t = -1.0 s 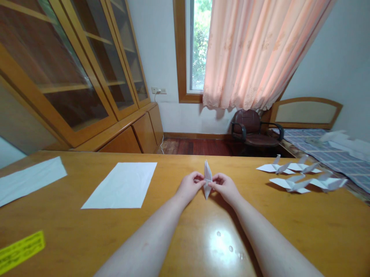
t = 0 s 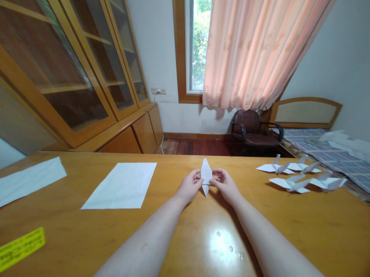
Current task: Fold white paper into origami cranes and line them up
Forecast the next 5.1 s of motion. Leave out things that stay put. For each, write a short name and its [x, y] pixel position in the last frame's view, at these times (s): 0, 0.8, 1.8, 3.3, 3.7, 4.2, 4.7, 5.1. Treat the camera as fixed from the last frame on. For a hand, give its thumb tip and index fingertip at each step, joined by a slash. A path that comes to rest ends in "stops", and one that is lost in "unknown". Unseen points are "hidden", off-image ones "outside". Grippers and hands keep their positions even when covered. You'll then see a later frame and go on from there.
white origami crane: [206, 178] [206, 179] [208, 182] [208, 190] stops
left hand: [205, 180]/[205, 171] [205, 179]/[205, 172] [206, 182]/[208, 182] [203, 178]/[203, 169] [203, 179]/[203, 168] [202, 179]/[205, 170] [201, 180]/[203, 174] [201, 179]/[203, 174]
right hand: [210, 180]/[213, 173] [210, 181]/[209, 169] [209, 182]/[211, 177] [207, 186]/[207, 185] stops

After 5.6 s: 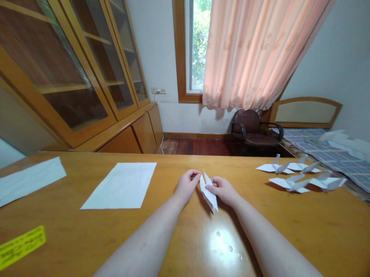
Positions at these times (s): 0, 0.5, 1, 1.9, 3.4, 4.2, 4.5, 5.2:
white origami crane: [208, 192] [208, 192] [209, 191] [209, 191] [212, 183] [208, 181] [206, 183] [206, 185]
left hand: [200, 175]/[201, 175] [199, 175]/[196, 173] [201, 175]/[200, 171] [202, 177]/[203, 175] [208, 186]/[208, 175] [206, 182]/[209, 178] [205, 184]/[207, 180] [194, 176]/[197, 177]
right hand: [206, 187]/[209, 187] [205, 187]/[208, 188] [206, 186]/[208, 187] [206, 186]/[208, 187] [215, 176]/[214, 178] [212, 179]/[212, 180] [211, 180]/[212, 183] [210, 187]/[213, 191]

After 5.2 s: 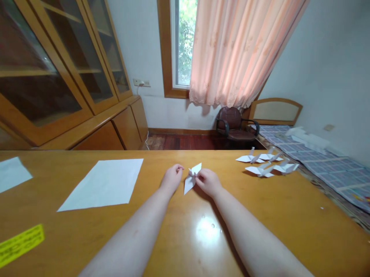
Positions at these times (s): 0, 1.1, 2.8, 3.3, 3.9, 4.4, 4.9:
white origami crane: [193, 178] hidden [299, 182] stops
white square paper sheet: [107, 183] [107, 183] [146, 184] [188, 184] [190, 184] stops
left hand: [181, 170]/[184, 171] [179, 170]/[182, 170] [155, 176]/[145, 169] [181, 176]/[177, 174] [185, 178]/[181, 168] [188, 174]/[185, 165] [195, 184]/[192, 171]

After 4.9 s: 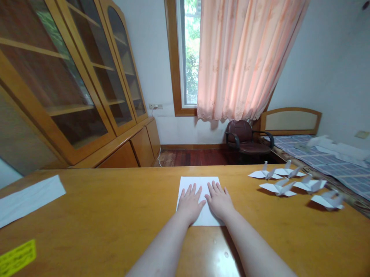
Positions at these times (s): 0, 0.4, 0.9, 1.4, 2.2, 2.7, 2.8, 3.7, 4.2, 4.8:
white square paper sheet: [202, 200] [203, 200] [203, 200] [203, 200] [203, 200] [206, 197] [208, 195] [206, 188] [198, 173] [201, 176]
left hand: [205, 200]/[202, 187] [193, 194]/[184, 184] [188, 191]/[181, 183] [188, 187]/[185, 179] [186, 185]/[186, 180] [187, 190]/[194, 182] [189, 191]/[196, 182] [194, 189]/[191, 194] [183, 178]/[184, 178] [183, 180]/[182, 186]
right hand: [207, 195]/[209, 183] [211, 191]/[217, 181] [216, 190]/[222, 181] [216, 189]/[222, 181] [219, 188]/[217, 182] [224, 187]/[221, 185] [226, 186]/[223, 184] [223, 181]/[221, 182] [220, 178]/[217, 175] [217, 183]/[216, 189]

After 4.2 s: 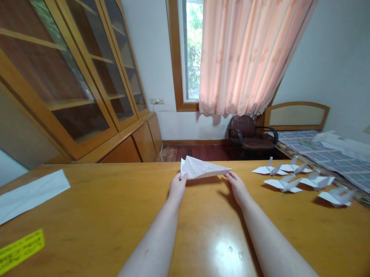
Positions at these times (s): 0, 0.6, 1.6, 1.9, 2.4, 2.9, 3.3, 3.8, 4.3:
white square paper sheet: [203, 168] [205, 172] [206, 178] [205, 179] [202, 181] [203, 183] [206, 185] [206, 185] [200, 189]
left hand: [187, 174]/[188, 174] [188, 176]/[187, 181] [189, 185]/[186, 187] [187, 185]/[183, 186] [207, 192]/[207, 179] [208, 197]/[204, 182] unknown
right hand: [226, 174]/[222, 171] [222, 179]/[221, 184] [224, 182]/[227, 186] [224, 183]/[227, 186] [220, 184]/[223, 186] [217, 182]/[217, 171] [210, 191]/[211, 179] [213, 188]/[221, 176] unknown

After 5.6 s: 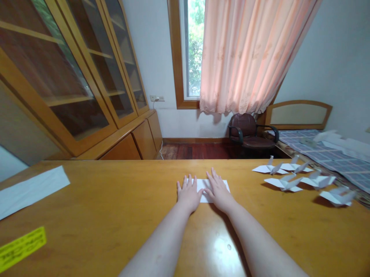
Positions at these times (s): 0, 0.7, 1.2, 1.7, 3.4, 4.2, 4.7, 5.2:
white square paper sheet: [203, 190] [205, 190] [206, 190] [206, 190] [209, 174] [206, 174] [201, 171] [202, 169]
left hand: [203, 189]/[195, 177] [190, 184]/[182, 176] stops
right hand: [206, 189]/[207, 174] [218, 183]/[227, 175] [223, 182]/[231, 176] [221, 182]/[224, 179] [226, 176]/[223, 174] [210, 188]/[211, 174] [206, 202]/[206, 176] [213, 185]/[207, 183]

